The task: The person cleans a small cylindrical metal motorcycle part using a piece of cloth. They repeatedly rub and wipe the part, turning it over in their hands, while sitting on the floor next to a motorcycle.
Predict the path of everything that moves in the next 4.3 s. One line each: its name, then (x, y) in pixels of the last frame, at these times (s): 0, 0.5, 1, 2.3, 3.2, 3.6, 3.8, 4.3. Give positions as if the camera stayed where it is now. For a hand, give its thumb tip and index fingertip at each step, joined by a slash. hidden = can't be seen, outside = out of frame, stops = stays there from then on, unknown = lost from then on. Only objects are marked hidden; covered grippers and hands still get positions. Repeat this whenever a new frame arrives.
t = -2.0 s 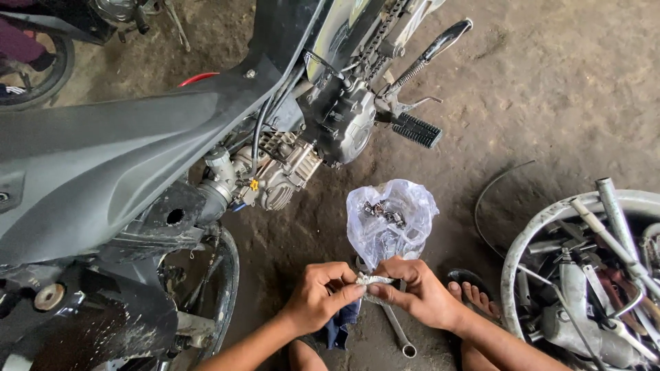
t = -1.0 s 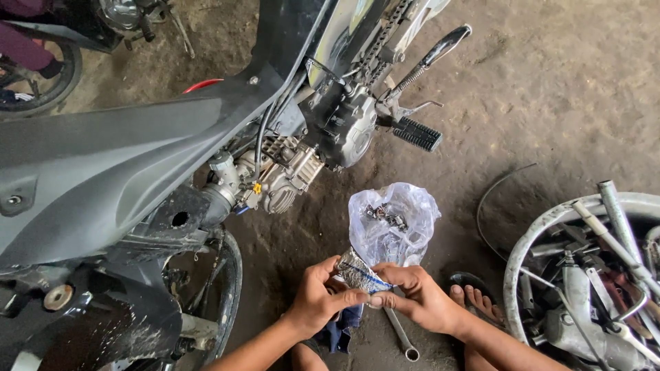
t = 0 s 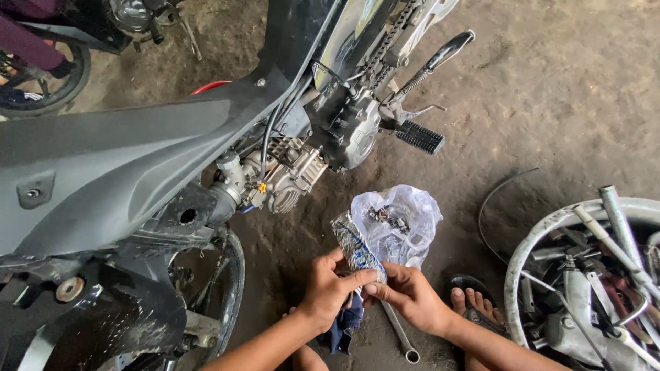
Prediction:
crumpled silver and blue tube: (357, 249) (355, 253) (355, 253) (358, 263) (385, 306) (381, 292) stops
small round metal cap: (343, 271) (344, 271) (342, 272) (335, 271) (347, 279) (349, 277) (348, 280) (349, 286)
left hand: (375, 272)/(356, 275) (372, 265)/(356, 284) (366, 262)/(341, 287) (364, 268)/(358, 270) (368, 282)/(350, 297) (363, 280)/(361, 279) (363, 284)/(359, 285) (365, 287)/(363, 287)
right hand: (367, 289)/(364, 291) (371, 279)/(379, 298) (371, 284)/(385, 301) (367, 280)/(381, 280) (376, 292)/(391, 297) (372, 289)/(387, 292) (372, 292)/(378, 288) (380, 299)/(381, 293)

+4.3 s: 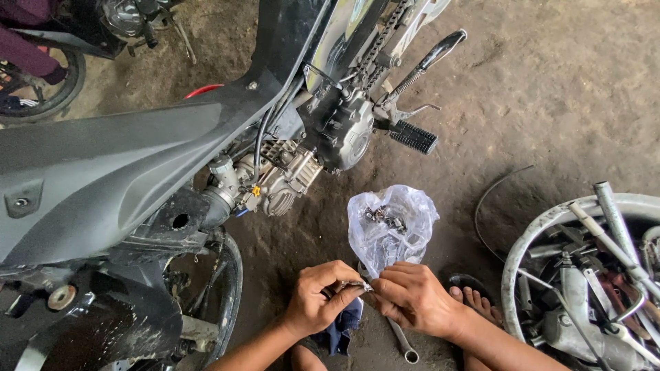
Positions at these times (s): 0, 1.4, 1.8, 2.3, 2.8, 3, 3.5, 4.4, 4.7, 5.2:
crumpled silver and blue tube: (375, 293) (384, 320) (379, 301) (363, 272) (364, 272) (365, 273) (382, 275) stops
small round metal cap: (345, 286) (346, 294) (338, 276) (336, 267) (344, 266) (345, 263) (348, 263) (354, 262) (361, 274) (364, 277)
left hand: (362, 287)/(359, 288) (359, 281)/(361, 287) (358, 270)/(360, 275) (344, 261)/(342, 264) (345, 262)/(347, 263) (344, 261)/(344, 261) (368, 260)/(366, 263) (354, 279)/(355, 233) (362, 291)/(359, 255) (356, 292)/(355, 268)
right hand: (376, 300)/(378, 293) (367, 284)/(381, 294) (365, 273)/(362, 276) (376, 276)/(356, 256) (376, 278)/(359, 268) (379, 278)/(367, 275) (386, 266)/(371, 258) (365, 287)/(370, 243) (363, 292)/(370, 256) (368, 294)/(371, 260)

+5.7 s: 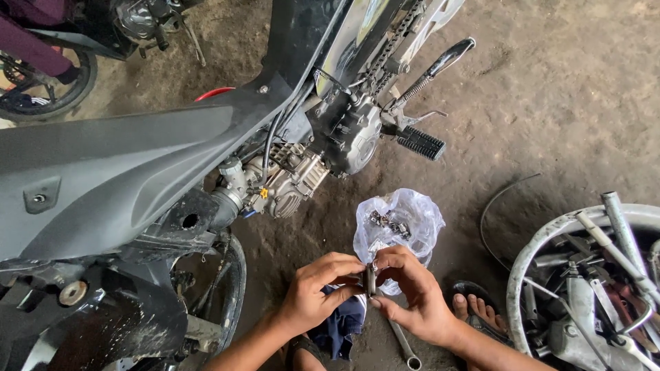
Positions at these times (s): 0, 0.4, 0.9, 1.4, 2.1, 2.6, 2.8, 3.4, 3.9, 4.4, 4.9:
left hand: (361, 287)/(363, 268) (363, 301)/(359, 262) (364, 301)/(355, 254) (362, 292)/(354, 242) (360, 275)/(358, 253) (362, 294)/(350, 241) (364, 301)/(350, 242) (362, 284)/(356, 243) (369, 285)/(364, 248) (364, 279)/(362, 247) (366, 280)/(361, 247)
right hand: (374, 299)/(374, 269) (374, 297)/(371, 270) (375, 302)/(372, 271) (374, 303)/(372, 275) (378, 312)/(372, 284) (415, 270)/(383, 260) (422, 269)/(376, 264) (379, 302)/(386, 246) (381, 293)/(393, 240) (404, 285)/(385, 261) (417, 279)/(380, 260)

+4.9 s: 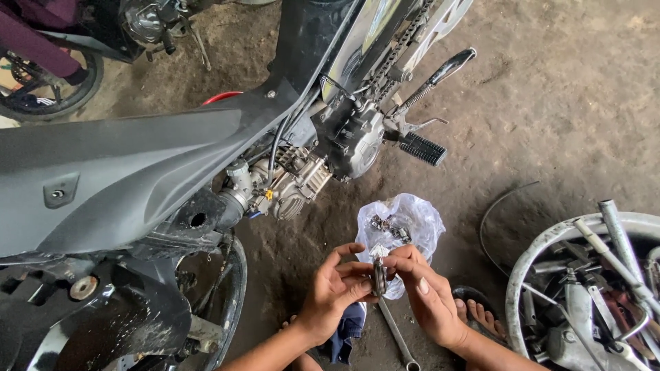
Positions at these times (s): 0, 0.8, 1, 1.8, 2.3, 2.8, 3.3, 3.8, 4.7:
small round metal cap: (378, 278) (380, 287) (381, 288) (386, 294) (383, 289) (367, 273) (345, 255) (349, 258) (341, 253)
left hand: (369, 282)/(365, 250) (370, 279)/(368, 255) (371, 280)/(368, 258) (373, 287)/(371, 277) (369, 282)/(367, 273) (356, 271)/(349, 260) (335, 257)/(326, 247) (337, 262)/(330, 249) (332, 257)/(319, 241)
right hand: (420, 281)/(384, 262) (418, 315)/(387, 272) (419, 320)/(389, 272) (407, 325)/(391, 291) (411, 322)/(395, 285) (407, 277)/(400, 258) (392, 293)/(394, 283) (366, 298)/(377, 285) (390, 258)/(370, 261)

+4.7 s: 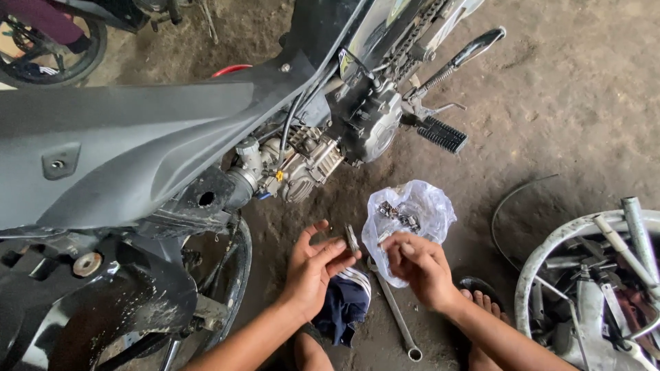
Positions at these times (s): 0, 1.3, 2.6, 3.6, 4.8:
crumpled silver and blue tube: (392, 244) (392, 244) hidden (398, 248) (377, 283)
small round metal cap: (352, 240) (368, 263) (359, 272) hidden (344, 271)
left hand: (342, 244)/(328, 227) (358, 261)/(348, 240) (344, 264)/(363, 236) (362, 264)/(363, 269) (364, 279)/(364, 275)
right hand: (403, 248)/(382, 250) (395, 289)/(376, 249) (358, 298)/(374, 236) (394, 253)/(398, 247) (379, 293)/(379, 284)

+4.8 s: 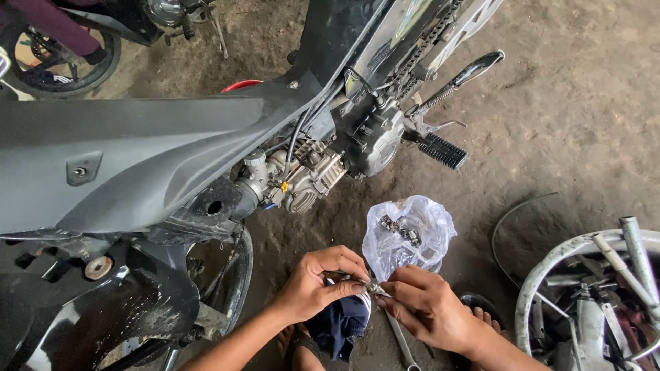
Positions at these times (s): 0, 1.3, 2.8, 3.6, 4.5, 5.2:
crumpled silver and blue tube: (379, 292) (395, 311) (372, 252) (373, 252) (378, 250) (373, 254)
right hand: (381, 302)/(381, 293) (388, 276)/(371, 309) (379, 290)/(378, 281) (378, 283)/(381, 289) (383, 279)/(379, 287) (380, 278)/(388, 288)

